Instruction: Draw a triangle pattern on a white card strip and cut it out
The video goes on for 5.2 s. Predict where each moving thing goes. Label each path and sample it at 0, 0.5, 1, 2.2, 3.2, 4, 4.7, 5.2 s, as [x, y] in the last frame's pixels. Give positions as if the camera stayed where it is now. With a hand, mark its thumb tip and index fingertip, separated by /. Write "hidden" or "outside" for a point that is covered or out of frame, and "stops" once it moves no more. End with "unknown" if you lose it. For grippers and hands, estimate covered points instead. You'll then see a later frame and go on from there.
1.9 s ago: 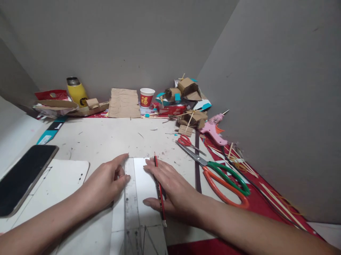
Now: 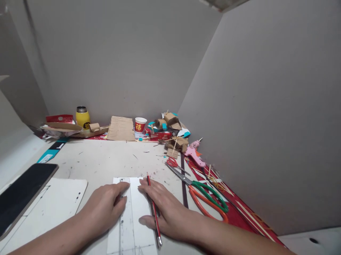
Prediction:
clear plastic ruler: [126, 224] [127, 213] [126, 216] [130, 227] [138, 229] [140, 232] [140, 232] [140, 229]
red and black pencil: [153, 208] [153, 206] [153, 208] [155, 209] [158, 203] [160, 205] [162, 203] [178, 192]
left hand: [124, 199]/[130, 195] [126, 198]/[129, 197] [126, 198]/[129, 199] [144, 248]/[134, 206] [138, 241]/[144, 206] [135, 244]/[145, 208] [134, 236]/[141, 201] [135, 237]/[141, 202]
right hand: [142, 226]/[138, 191] [140, 227]/[138, 190] [141, 228]/[138, 190] [142, 222]/[140, 190] [146, 203]/[143, 182] [147, 201]/[144, 184] [148, 198]/[145, 182] [161, 176]/[152, 170]

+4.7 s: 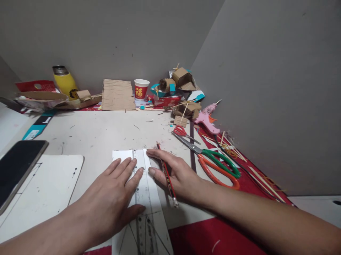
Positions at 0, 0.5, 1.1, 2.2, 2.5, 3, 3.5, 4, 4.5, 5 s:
red and black pencil: [167, 174] [187, 164] [197, 156] [182, 165] [176, 178] [177, 180] [188, 157] [185, 160] [184, 160] [183, 164]
left hand: [137, 203]/[143, 173] [138, 204]/[143, 173] [138, 202]/[142, 171] [137, 207]/[147, 177] [141, 210]/[144, 179] [146, 214]/[146, 191] [148, 216]/[144, 189] [148, 221]/[145, 189] [148, 219]/[145, 189] [150, 217]/[145, 188]
right hand: [151, 170]/[146, 154] [166, 147]/[154, 141] [165, 146]/[155, 147] [153, 163]/[145, 163] [150, 171]/[139, 165] [150, 171]/[140, 166] [155, 160]/[153, 165] [153, 164]/[150, 166] [154, 161]/[149, 163] [155, 163]/[150, 165]

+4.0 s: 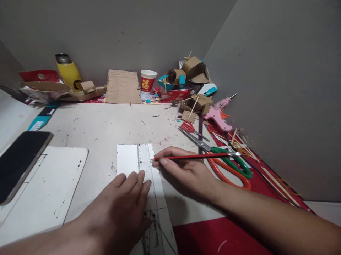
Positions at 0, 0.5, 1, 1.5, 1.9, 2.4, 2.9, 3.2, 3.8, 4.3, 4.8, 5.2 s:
clear plastic ruler: [151, 198] [151, 196] [151, 195] [151, 196] [151, 197] [151, 198] [151, 197] [151, 198] [152, 198] [142, 195] [134, 195] [135, 197]
red and black pencil: [195, 157] [194, 157] [192, 161] [195, 159] [194, 158] [192, 160] [192, 162] [193, 161] [208, 165] [200, 187] [203, 178] [201, 174]
left hand: [152, 216]/[149, 184] [152, 214]/[149, 184] [154, 213]/[149, 183] [153, 214]/[149, 185] [152, 215]/[149, 185] [154, 214]/[149, 185] [152, 215]/[149, 184] [152, 217]/[150, 186] [152, 218]/[151, 188] [149, 214]/[145, 184] [122, 214]/[136, 187] [122, 218]/[138, 186]

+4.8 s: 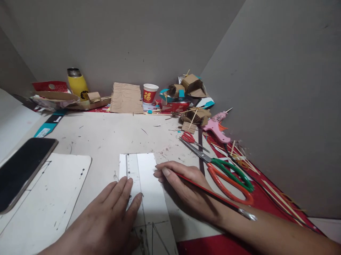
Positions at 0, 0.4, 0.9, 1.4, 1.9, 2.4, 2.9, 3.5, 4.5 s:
red and black pencil: [206, 191] [204, 186] [202, 183] [201, 183] [201, 183] [201, 183] [200, 183] [199, 184] [183, 165]
left hand: [123, 227]/[139, 198] [124, 232]/[140, 197] [121, 230]/[143, 199] [125, 232]/[141, 199] [122, 230]/[140, 199] [126, 238]/[141, 202] [119, 234]/[141, 200] [132, 236]/[141, 200] [141, 234]/[142, 200]
right hand: [164, 170]/[155, 172] [163, 168]/[155, 167] [163, 166]/[155, 165] [163, 165]/[155, 165] [163, 165]/[155, 164] [163, 165]/[155, 165] [163, 165]/[155, 165] [161, 166]/[154, 165] [151, 172]/[154, 172]

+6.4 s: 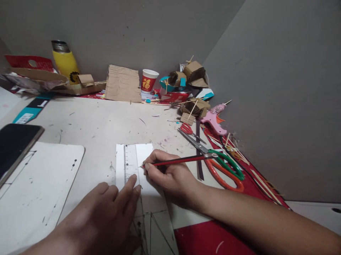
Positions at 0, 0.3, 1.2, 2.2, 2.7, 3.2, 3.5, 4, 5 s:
clear plastic ruler: [135, 199] [135, 199] [117, 198] [116, 203] [117, 205] [117, 205] [117, 205] [118, 205] [118, 201]
red and black pencil: [178, 161] [177, 162] [182, 158] [184, 159] [183, 161] [184, 161] [185, 161] [184, 160] [183, 160]
left hand: [137, 229]/[140, 192] [137, 227]/[141, 192] [116, 222]/[124, 191] [117, 223]/[123, 189] [119, 229]/[122, 198] [124, 233]/[125, 200] [126, 236]/[125, 194] [129, 234]/[123, 201] [129, 229]/[123, 190]
right hand: [146, 167]/[148, 172] [145, 168]/[146, 172] [145, 161]/[147, 166] stops

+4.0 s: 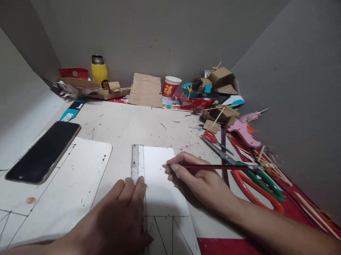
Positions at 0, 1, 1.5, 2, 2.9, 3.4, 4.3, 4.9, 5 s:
red and black pencil: [212, 166] [210, 166] [211, 166] [210, 166] [212, 166] [209, 164] [187, 166] stops
left hand: [150, 230]/[144, 198] [149, 226]/[143, 188] [127, 209]/[146, 187] [123, 211]/[147, 191] [128, 212]/[144, 187] [149, 238]/[145, 187] [148, 226]/[148, 187] [152, 248]/[148, 189] [153, 248]/[149, 189]
right hand: [170, 162]/[169, 168] [169, 162]/[168, 169] [169, 163]/[169, 168] [169, 164]/[169, 168] [169, 164]/[170, 167] [162, 169]/[165, 172] [152, 169]/[152, 173] stops

